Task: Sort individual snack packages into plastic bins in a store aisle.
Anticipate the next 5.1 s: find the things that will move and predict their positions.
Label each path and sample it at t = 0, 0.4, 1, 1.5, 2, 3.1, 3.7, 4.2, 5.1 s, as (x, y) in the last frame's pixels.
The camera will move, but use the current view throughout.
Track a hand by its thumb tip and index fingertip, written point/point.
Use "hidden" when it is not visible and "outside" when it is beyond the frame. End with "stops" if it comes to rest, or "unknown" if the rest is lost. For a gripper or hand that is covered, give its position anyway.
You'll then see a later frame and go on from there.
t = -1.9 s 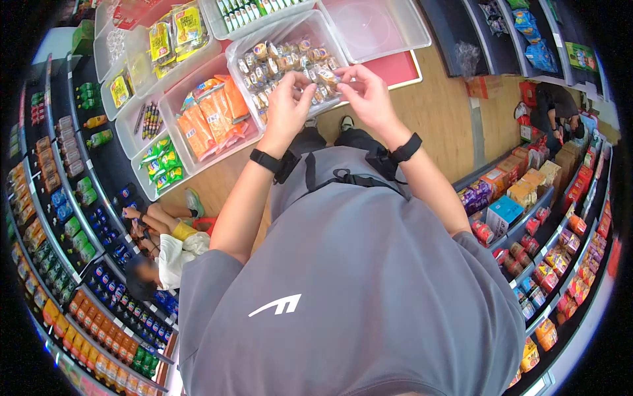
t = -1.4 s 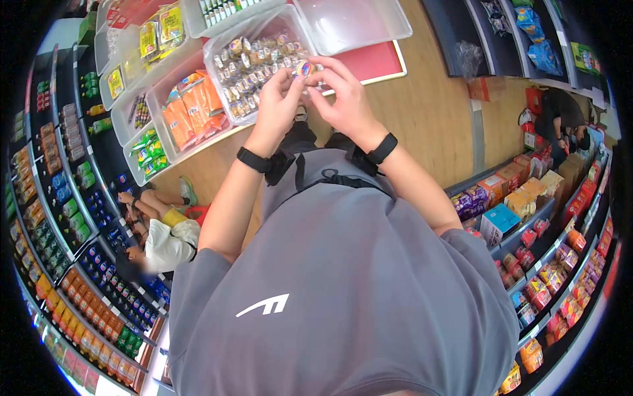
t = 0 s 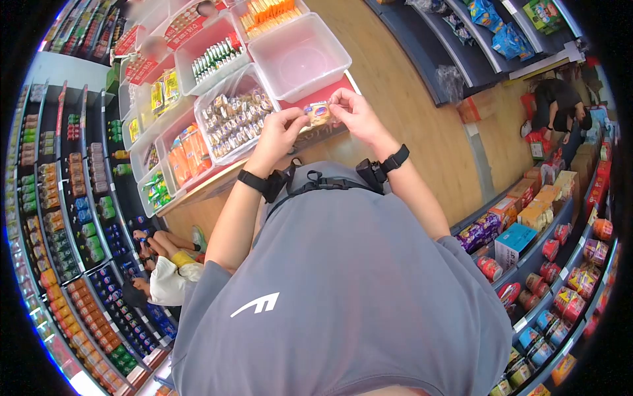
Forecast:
small round cake in clear wrapper: (318, 113) (324, 111) (337, 113) (344, 116) (343, 109) (335, 102) (335, 102) (338, 114) (340, 121)
left hand: (306, 118)/(304, 122) (308, 116)/(305, 120) (327, 118)/(316, 122) (323, 123)/(323, 119) (320, 112)/(329, 103) (315, 106)/(315, 103) (314, 106)/(318, 101) (315, 117)/(319, 116) (322, 124)/(320, 122)
right hand: (328, 106)/(332, 107) (335, 105)/(338, 105) (349, 108)/(351, 106) (364, 115)/(364, 116) (366, 109)/(366, 106) (353, 104)/(355, 99) (356, 108)/(351, 101) (358, 117)/(355, 112) (356, 120)/(355, 118)

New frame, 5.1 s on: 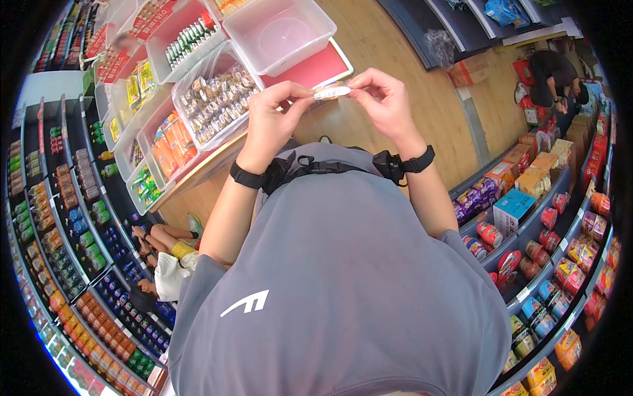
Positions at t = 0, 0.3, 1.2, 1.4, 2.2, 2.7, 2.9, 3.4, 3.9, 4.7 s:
small round cake in clear wrapper: (331, 93) (331, 93) (322, 86) (320, 85) (313, 65) (310, 71) (312, 71) (313, 69) (313, 71) (322, 72)
left hand: (310, 98)/(309, 96) (310, 99)/(309, 95) (304, 95)/(302, 88) (306, 97)/(302, 88) (308, 80)/(304, 76) (298, 71)/(304, 70) (298, 71)/(302, 75) (299, 71)/(299, 78) (300, 79)/(297, 81) (308, 83)/(304, 86)
right hand: (349, 91)/(348, 89) (350, 93)/(347, 91) (340, 86)/(338, 78) (339, 88)/(338, 84) (320, 74)/(319, 72) (325, 61)/(322, 62) (325, 58)/(324, 61) (329, 56)/(328, 64) (326, 61)/(324, 64) (337, 62)/(337, 65)

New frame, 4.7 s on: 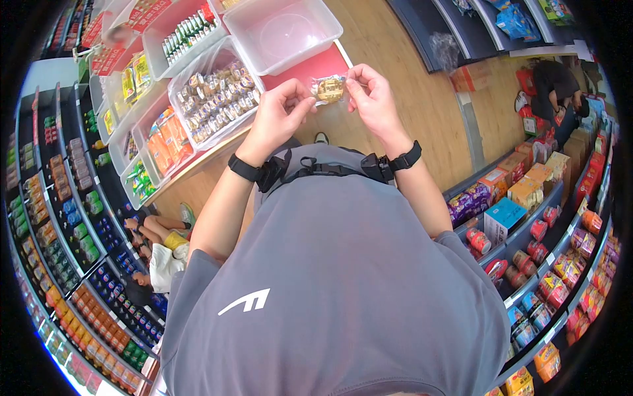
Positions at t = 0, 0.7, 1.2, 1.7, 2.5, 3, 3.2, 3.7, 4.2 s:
small round cake in clear wrapper: (328, 89) (329, 83) (326, 95) (316, 107) (300, 96) (256, 87) (233, 88) (199, 100) (178, 105)
left hand: (313, 100)/(308, 103) (313, 95)/(310, 96) (293, 92)/(298, 85) (310, 98)/(308, 91) (284, 94)/(283, 94) (240, 87)/(239, 88) (219, 89)/(218, 90) (188, 104)/(187, 103) (173, 106)/(170, 103)
right hand: (345, 79)/(344, 81) (344, 89)/(344, 88) (339, 85)/(336, 85) (323, 96)/(323, 88) (315, 88)/(317, 91) (270, 78)/(273, 83) (246, 77)/(250, 82) (207, 90)/(210, 92) (178, 100)/(185, 102)

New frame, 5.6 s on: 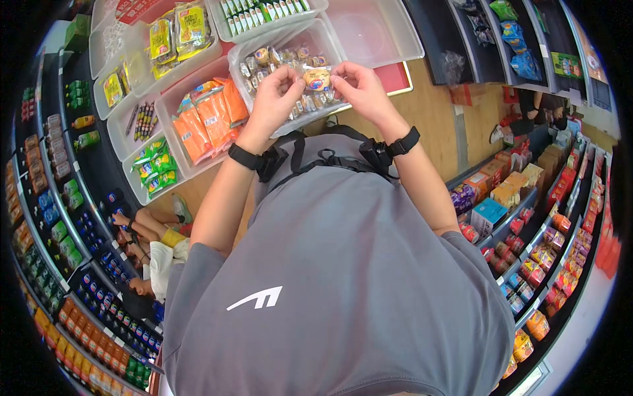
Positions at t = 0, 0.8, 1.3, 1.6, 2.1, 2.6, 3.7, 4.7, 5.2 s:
small round cake in clear wrapper: (316, 79) (315, 92) (297, 86) (273, 72) (265, 72) (266, 75) (277, 70) (287, 80) (289, 70)
left hand: (304, 81)/(300, 84) (302, 99)/(296, 100) (298, 92)/(289, 94) (279, 78)/(270, 88) (270, 78)/(264, 85) (270, 82)/(264, 89) (288, 79)/(279, 86) (289, 92)/(282, 93) (291, 81)/(286, 84)
right hand: (330, 78)/(330, 81) (329, 85)/(330, 87) (307, 74)/(307, 73) (277, 61)/(274, 61) (269, 66)/(264, 63) (268, 69)/(265, 68) (279, 62)/(277, 61) (290, 71)/(289, 68) (290, 62)/(288, 61)

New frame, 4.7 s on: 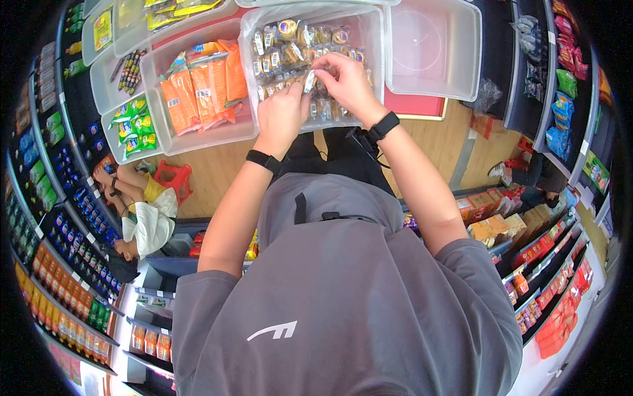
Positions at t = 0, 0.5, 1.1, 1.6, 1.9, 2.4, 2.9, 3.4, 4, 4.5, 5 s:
small round cake in clear wrapper: (310, 81) (317, 79) (335, 94) (330, 102) (330, 107) (327, 104) (322, 89) (298, 65) stops
small round cake in clear wrapper: (292, 53) (292, 53) (292, 53) (292, 53) (292, 53) (290, 60) (282, 66) (265, 73) (266, 75) (288, 77) (289, 61)
left hand: (307, 96)/(298, 95) (313, 94)/(305, 98) (320, 110)/(314, 103) (292, 45)/(296, 42) (300, 52)/(293, 47) (291, 50)/(281, 48) (275, 62)/(272, 57) (252, 73)/(253, 68) (255, 80)/(253, 78) (285, 96)/(280, 93) (277, 69)/(271, 68)
right hand: (317, 73)/(316, 68) (321, 67)/(319, 64) (343, 79)/(340, 80) (341, 91)/(338, 91) (342, 97)/(338, 97) (337, 95)/(336, 95) (334, 79)/(333, 78) (300, 52)/(300, 50) (293, 65)/(297, 59) (284, 81)/(292, 79) (291, 73)/(290, 53)

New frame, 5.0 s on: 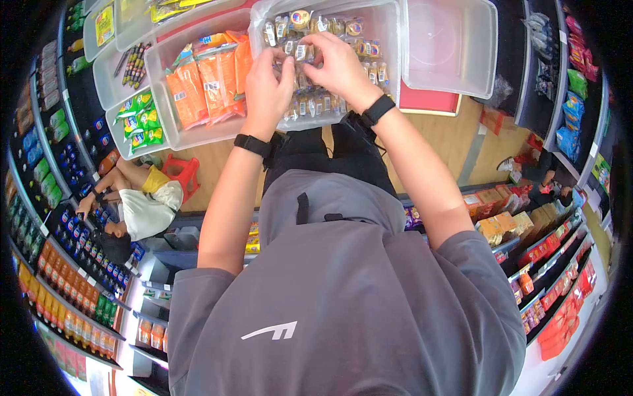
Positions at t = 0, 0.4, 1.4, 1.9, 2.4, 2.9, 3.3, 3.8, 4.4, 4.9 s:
small round cake in clear wrapper: (309, 52) (309, 52) (309, 52) (309, 52) (309, 52) (309, 52) (309, 52) (309, 52) (315, 56) (321, 46)
left hand: (290, 61)/(283, 60) (278, 61)/(276, 58) (289, 62)/(285, 43) (285, 61)/(284, 48) (283, 56)/(291, 45) (287, 53)/(283, 47) (285, 52)/(285, 46) (276, 39)/(280, 35) (275, 48)/(279, 45) (285, 62)/(288, 60)
right hand: (305, 65)/(304, 45) (303, 56)/(299, 36) (306, 62)/(303, 46) (304, 63)/(304, 47) (306, 61)/(303, 47) (305, 62)/(301, 47) (305, 62)/(302, 46) (315, 52)/(310, 41) (320, 47)/(318, 44) (331, 40)/(331, 36)

